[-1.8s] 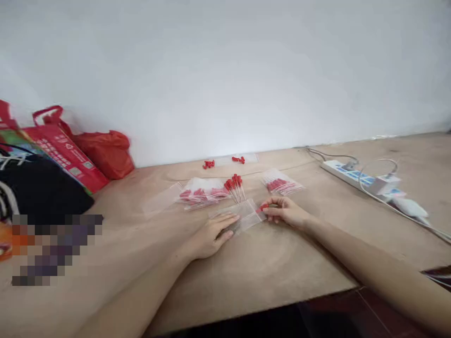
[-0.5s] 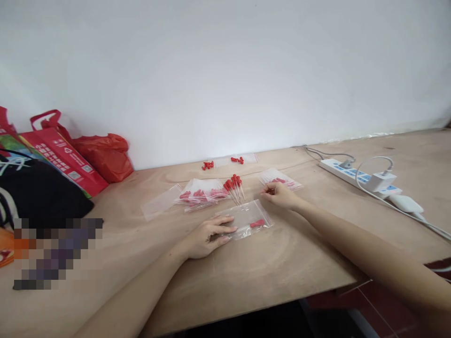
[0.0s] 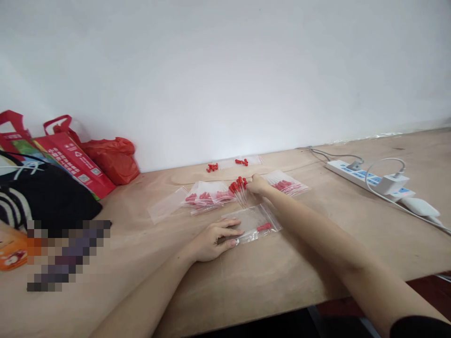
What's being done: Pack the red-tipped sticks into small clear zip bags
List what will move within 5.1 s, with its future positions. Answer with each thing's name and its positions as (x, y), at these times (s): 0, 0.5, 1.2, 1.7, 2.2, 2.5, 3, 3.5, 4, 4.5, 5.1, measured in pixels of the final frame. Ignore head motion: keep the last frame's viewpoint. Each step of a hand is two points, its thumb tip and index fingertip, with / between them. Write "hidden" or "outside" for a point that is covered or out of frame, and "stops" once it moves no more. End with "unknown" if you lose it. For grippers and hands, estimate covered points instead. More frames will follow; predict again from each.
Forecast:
red-tipped stick: (249, 186) (283, 200) (260, 217) (256, 224) hidden hidden hidden hidden hidden hidden hidden
red-tipped stick: hidden hidden hidden hidden (252, 188) (285, 190) (266, 208) (257, 221) hidden hidden hidden
red-tipped stick: hidden hidden hidden hidden hidden (261, 188) (261, 188) (261, 188) (262, 188) (265, 185) (271, 199)
left hand: (237, 244)/(245, 233) (237, 242)/(245, 227) (237, 242)/(244, 221) (237, 242)/(244, 230) (236, 243)/(244, 230) (236, 243)/(244, 230) (237, 241)/(242, 218) (237, 241)/(244, 220) (238, 242)/(246, 230) (237, 243)/(246, 230) (237, 242)/(244, 220)
right hand: (247, 187)/(249, 180) (280, 193)/(284, 183) (265, 215)/(268, 215) (257, 192)/(258, 192) (249, 184)/(250, 186) (288, 178)/(290, 176) (274, 202)/(278, 199) (263, 215)/(266, 219) (260, 190)/(261, 184) (261, 183)/(261, 178) (272, 196)/(277, 191)

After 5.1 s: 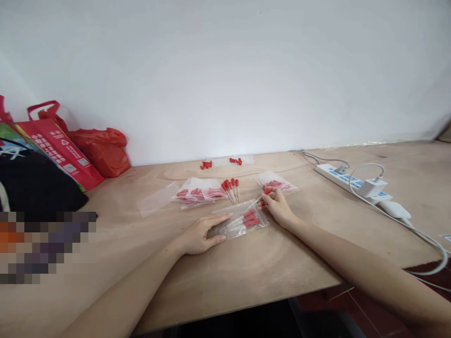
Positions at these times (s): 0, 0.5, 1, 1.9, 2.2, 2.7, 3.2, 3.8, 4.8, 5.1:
clear zip bag: (242, 219) (241, 220) (241, 219) (240, 220) (241, 219) (241, 218) (240, 219) (241, 218) (270, 179) (268, 181)
red-tipped stick: (260, 197) (247, 210) (243, 215) hidden hidden hidden hidden hidden hidden hidden
red-tipped stick: hidden hidden hidden (244, 185) (276, 183) (264, 196) (245, 208) (242, 212) hidden hidden
left hand: (225, 238)/(234, 217) (225, 238)/(233, 215) (225, 237)/(236, 222) (225, 239)/(234, 225) (225, 238)/(235, 224) (224, 238)/(234, 222) (224, 237)/(233, 212) (225, 238)/(236, 225) (168, 194)/(167, 187) (163, 201)/(160, 198)
right hand: (261, 195)/(267, 190) (252, 208)/(250, 206) (250, 207)/(253, 213) (240, 184)/(241, 176) (279, 179)/(283, 169) (266, 193)/(273, 189) (249, 205)/(252, 203) (248, 206)/(250, 206) (278, 172)/(279, 173) (279, 180)/(290, 176)

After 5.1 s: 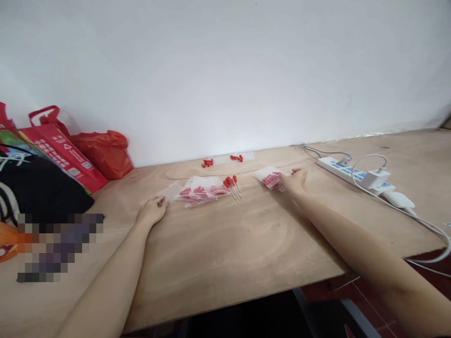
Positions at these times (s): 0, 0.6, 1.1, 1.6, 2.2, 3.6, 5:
clear zip bag: (166, 194) (199, 191) (240, 218) (241, 217) (241, 214) stops
red-tipped stick: hidden (237, 184) (253, 188) (272, 192) (250, 207) (242, 217) (242, 217)
left hand: (166, 200)/(164, 198) (180, 191)/(185, 187) (231, 225)/(236, 218) (233, 230)/(238, 217) (233, 229)/(236, 207) (225, 230)/(225, 226) (226, 229)/(230, 213)
right hand: (281, 175)/(292, 170) (238, 183)/(241, 181) unknown

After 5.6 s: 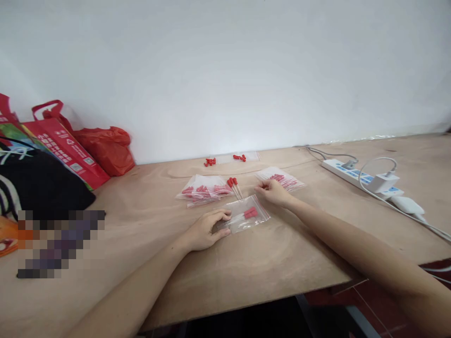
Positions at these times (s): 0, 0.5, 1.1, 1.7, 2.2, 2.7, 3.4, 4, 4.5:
red-tipped stick: hidden (239, 183) (270, 192) (251, 207) hidden hidden hidden hidden hidden
red-tipped stick: hidden hidden (234, 186) (234, 186) (234, 186) (233, 186) (268, 193) (247, 208) hidden
right hand: (254, 190)/(255, 194) (235, 183)/(236, 177) (272, 187)/(276, 180) (251, 204)/(255, 207) (248, 189)/(249, 190) (234, 185)/(236, 185) (268, 188)/(270, 184) (252, 205)/(253, 208) (231, 193)/(231, 187)

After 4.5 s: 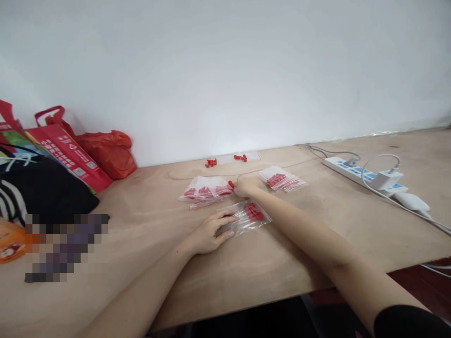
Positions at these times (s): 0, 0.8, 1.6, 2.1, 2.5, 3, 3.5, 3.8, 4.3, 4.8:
clear zip bag: (246, 216) (247, 213) (245, 213) (246, 213) (247, 215) (256, 228) (264, 195) (250, 194) (241, 187) (242, 186)
red-tipped stick: (233, 188) (273, 190) (255, 206) (248, 207) hidden hidden hidden hidden hidden hidden
left hand: (232, 233)/(240, 221) (233, 231)/(243, 216) (233, 231)/(243, 215) (232, 232)/(242, 217) (231, 232)/(242, 216) (236, 239)/(251, 225) (236, 199)/(241, 191) (235, 200)/(235, 195) (241, 206)/(240, 197) (239, 200)/(240, 198)
right hand: (233, 193)/(233, 187) (273, 185)/(280, 179) (262, 207)/(264, 203) (258, 208)/(259, 213) (259, 207)/(262, 212) (261, 215)/(260, 209) (274, 188)/(276, 189) (262, 193)/(262, 194) (253, 192)/(255, 187) (256, 193)/(254, 196)

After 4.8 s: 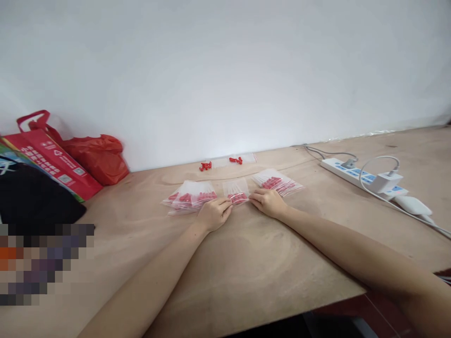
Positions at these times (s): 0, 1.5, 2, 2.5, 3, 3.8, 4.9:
clear zip bag: (271, 179) (271, 179) (271, 179) (271, 179) (271, 179) (267, 182) (255, 188)
clear zip bag: (236, 192) (236, 191) (236, 191) (237, 192) (238, 192) (233, 187) (227, 188)
left hand: (232, 207)/(234, 205) (227, 203)/(231, 202) (227, 203)/(230, 204) (227, 203)/(229, 204) (227, 202)/(228, 203) (240, 208)/(237, 202) (248, 206)/(250, 198)
right hand: (251, 199)/(249, 202) (233, 201)/(234, 201) (236, 202)/(237, 202) (248, 196)/(251, 198) (248, 205)/(258, 199) (273, 179)/(278, 175) (264, 182)/(263, 187)

